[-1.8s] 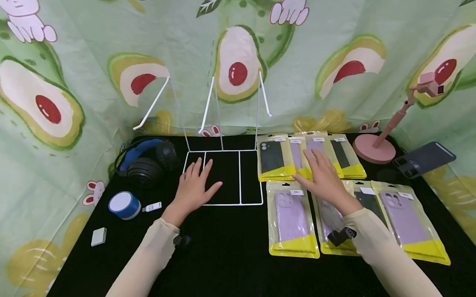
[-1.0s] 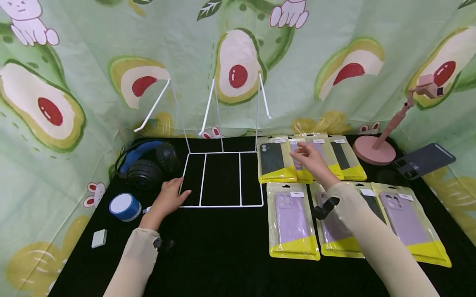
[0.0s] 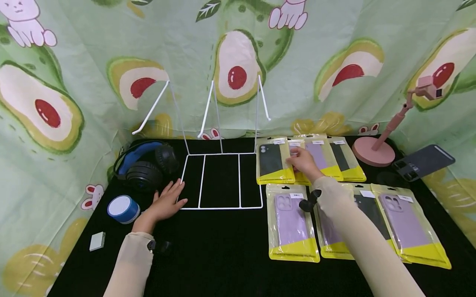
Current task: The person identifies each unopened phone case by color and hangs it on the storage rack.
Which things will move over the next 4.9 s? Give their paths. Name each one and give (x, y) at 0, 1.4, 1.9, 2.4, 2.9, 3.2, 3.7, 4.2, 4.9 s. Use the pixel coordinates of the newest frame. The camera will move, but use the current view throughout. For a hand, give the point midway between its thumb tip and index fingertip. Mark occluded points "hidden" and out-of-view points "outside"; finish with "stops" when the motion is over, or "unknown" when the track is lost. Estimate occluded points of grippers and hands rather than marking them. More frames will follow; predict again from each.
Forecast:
black phone case in yellow pouch: (273, 160) (291, 134) (310, 112) (229, 160) (216, 177) (219, 174) (216, 146) (220, 118) (217, 114)
right hand: (288, 156) (310, 135) (336, 125) (267, 164) (247, 177) (248, 174) (243, 147) (241, 124) (266, 140)

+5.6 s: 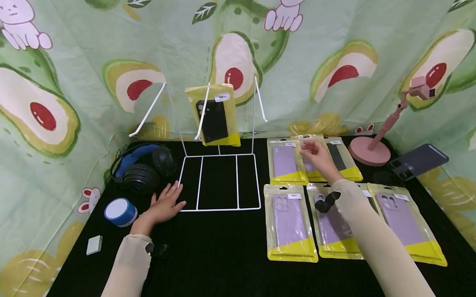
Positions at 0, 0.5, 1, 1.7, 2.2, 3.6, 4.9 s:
purple phone case in yellow pouch: (287, 161) (283, 161) (282, 160) (293, 135) (307, 133) (261, 143) (257, 112)
right hand: (301, 148) (293, 159) (293, 156) (308, 137) (326, 140) (279, 145) (304, 136)

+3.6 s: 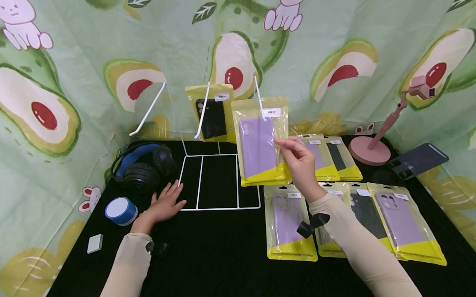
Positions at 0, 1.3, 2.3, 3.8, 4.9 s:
purple phone case in yellow pouch: (261, 143) (257, 111) stops
purple phone case in yellow pouch: (315, 158) (315, 158) (311, 158) (304, 147) (262, 138)
right hand: (279, 144) (303, 136) (322, 153) (327, 157) (280, 144)

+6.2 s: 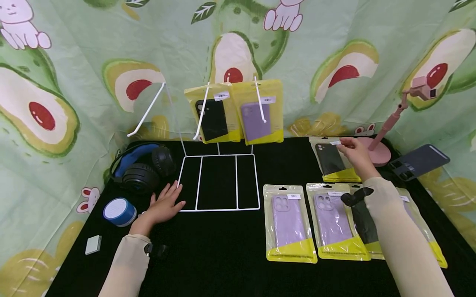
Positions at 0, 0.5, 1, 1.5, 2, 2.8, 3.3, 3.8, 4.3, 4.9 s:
black phone case in yellow pouch: (333, 159) (333, 159) (328, 159) (330, 136) (327, 121) (215, 171) (210, 170) (213, 139) (212, 121) (212, 117)
right hand: (336, 142) (344, 156) (336, 155) (338, 138) (340, 131) (241, 174) (235, 175) (231, 145) (229, 131) (253, 153)

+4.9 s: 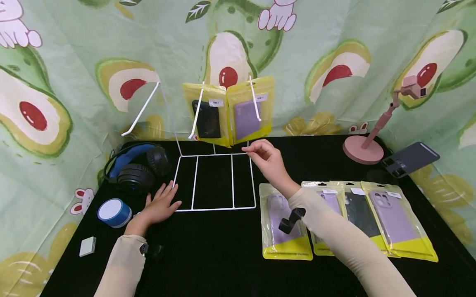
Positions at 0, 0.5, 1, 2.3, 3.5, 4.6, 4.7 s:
purple phone case in yellow pouch: (285, 221) (285, 221) (285, 221) (275, 223) (277, 169) (256, 138) (255, 133)
right hand: (249, 152) (285, 171) (301, 204) (283, 200) (295, 164) (272, 133) (269, 128)

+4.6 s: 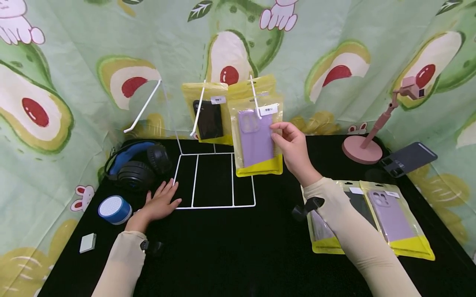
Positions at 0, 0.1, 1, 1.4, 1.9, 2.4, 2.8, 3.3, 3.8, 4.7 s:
purple phone case in yellow pouch: (257, 136) (256, 131) (252, 120) (252, 120) (252, 120) (252, 120) (252, 120) (252, 120) (252, 120) hidden
purple phone case in yellow pouch: (328, 217) (328, 217) (328, 217) (328, 217) (328, 217) (319, 216) (312, 212) (306, 179) (271, 163) (260, 145)
right hand: (272, 131) (270, 127) (295, 139) (319, 171) (340, 201) (327, 201) (318, 195) (314, 176) (286, 161) (270, 142)

